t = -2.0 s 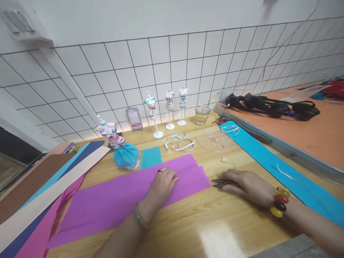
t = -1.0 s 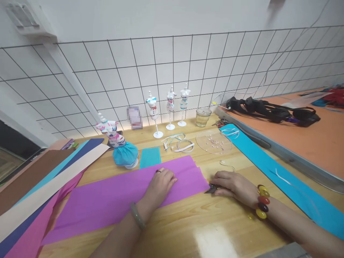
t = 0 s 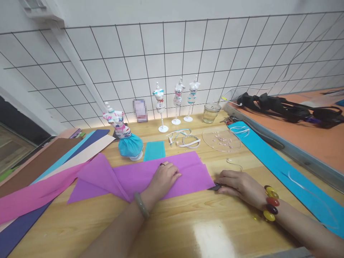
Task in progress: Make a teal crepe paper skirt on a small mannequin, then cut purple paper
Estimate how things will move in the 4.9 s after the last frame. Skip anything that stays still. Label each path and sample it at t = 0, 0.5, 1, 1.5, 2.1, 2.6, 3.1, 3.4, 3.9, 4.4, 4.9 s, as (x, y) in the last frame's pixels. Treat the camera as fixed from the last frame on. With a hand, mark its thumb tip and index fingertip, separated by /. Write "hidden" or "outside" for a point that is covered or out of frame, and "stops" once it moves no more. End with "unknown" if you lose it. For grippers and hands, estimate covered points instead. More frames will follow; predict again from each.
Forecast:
black and yellow thread snips: (217, 187) (215, 188) (216, 187) (217, 188) (215, 188) (213, 189) (214, 187) (211, 188) (212, 188) (209, 189) (206, 189)
right hand: (220, 192)/(212, 184) (218, 193)/(211, 185) (219, 192)/(212, 185) (219, 192)/(214, 185) (214, 192)/(212, 175) (213, 192)/(208, 169) (213, 191)/(211, 172) (210, 192)/(208, 171) (210, 193)/(208, 173) (208, 192)/(205, 173) (205, 194)/(202, 171)

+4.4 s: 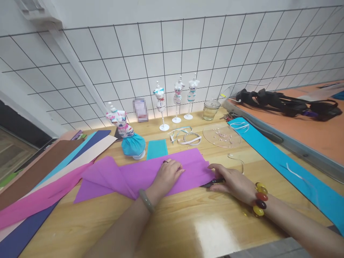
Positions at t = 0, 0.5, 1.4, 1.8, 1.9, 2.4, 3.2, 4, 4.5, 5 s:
black and yellow thread snips: (212, 183) (209, 184) (206, 185) (205, 186) (204, 186) (204, 187) (202, 187) (199, 188) (195, 189) (194, 190)
right hand: (211, 187)/(207, 168) (208, 188)/(204, 167) (204, 189)/(201, 169) (204, 190)/(201, 170) (203, 190)/(200, 170) (203, 191)/(200, 171) (201, 192)/(198, 172) (198, 192)/(195, 173) (193, 193)/(190, 173) (192, 193)/(189, 174)

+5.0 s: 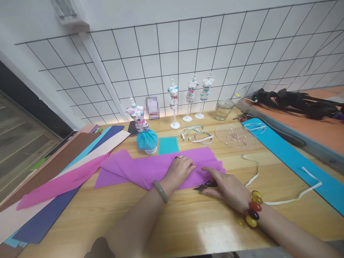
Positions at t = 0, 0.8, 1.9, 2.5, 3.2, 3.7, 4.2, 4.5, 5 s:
purple crepe paper sheet: (160, 168) (161, 168) (162, 168) (162, 169) (161, 169) (162, 168) (162, 169) (163, 169) (190, 170)
black and yellow thread snips: (206, 186) (201, 187) (198, 187) (195, 188) (193, 188) (204, 194) (229, 156) (217, 155) (237, 153)
left hand: (197, 168)/(193, 168) (197, 168)/(193, 168) (196, 168)/(194, 168) (197, 168)/(194, 168) (197, 168)/(194, 168) (197, 169)/(194, 168) (198, 169)/(194, 168) (197, 169)/(195, 163) (163, 178)/(156, 173)
right hand: (204, 189)/(201, 170) (199, 189)/(196, 170) (197, 189)/(194, 171) (193, 191)/(191, 172) (190, 191)/(188, 175) (204, 200)/(200, 183) (222, 161)/(223, 161) (213, 162)/(213, 157) (232, 160)/(230, 154)

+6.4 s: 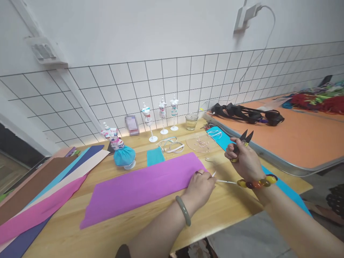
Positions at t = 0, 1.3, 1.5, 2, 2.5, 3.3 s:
black and yellow thread snips: (243, 142) (216, 218) (190, 210) (194, 201) (173, 174) (177, 174)
left hand: (215, 188)/(214, 185) (160, 189)/(160, 182) (147, 193)/(145, 182) (138, 216)/(145, 201) (100, 204)/(101, 201) (101, 199)/(104, 197)
right hand: (237, 140)/(232, 141) (206, 224)/(198, 217) (191, 214)/(187, 211) (193, 209)/(191, 200) (174, 174)/(173, 174) (177, 177)/(177, 176)

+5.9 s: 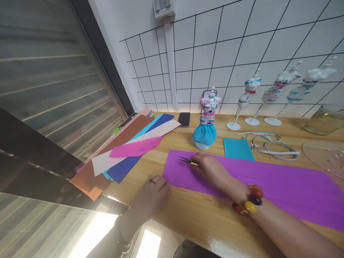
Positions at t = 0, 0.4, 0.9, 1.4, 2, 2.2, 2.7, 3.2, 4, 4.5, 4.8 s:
purple crepe paper sheet: hidden (247, 181) (248, 180) (241, 177) stops
black and yellow thread snips: (190, 162) (293, 214) (323, 247) (323, 248) (318, 231) (309, 226) (296, 219) (292, 216) stops
right hand: (195, 165)/(191, 165) (292, 216)/(273, 203) outside/(304, 231) outside/(321, 238) (325, 241)/(316, 230) (317, 236)/(307, 224) (302, 224)/(293, 213) (300, 223)/(295, 216) (298, 219)/(295, 216) stops

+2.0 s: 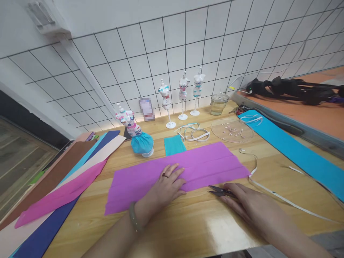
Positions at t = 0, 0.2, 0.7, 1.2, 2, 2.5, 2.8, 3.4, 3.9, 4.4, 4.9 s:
black and yellow thread snips: (221, 191) (218, 191) (211, 190) (209, 189) (208, 189) (207, 188) (208, 188) (206, 189) (202, 190) (204, 190) (201, 190)
left hand: (185, 193)/(185, 184) (186, 194)/(185, 183) (184, 191)/(185, 183) (184, 190)/(188, 181) (182, 189)/(193, 187) stops
right hand: (224, 198)/(222, 190) (221, 196)/(218, 189) (213, 193)/(210, 185) (211, 192)/(211, 187) (209, 191)/(210, 187) (209, 191)/(210, 187) (210, 191)/(211, 188) (209, 191)/(210, 189) (204, 192)/(206, 187) (205, 194)/(207, 188) (202, 193)/(205, 188)

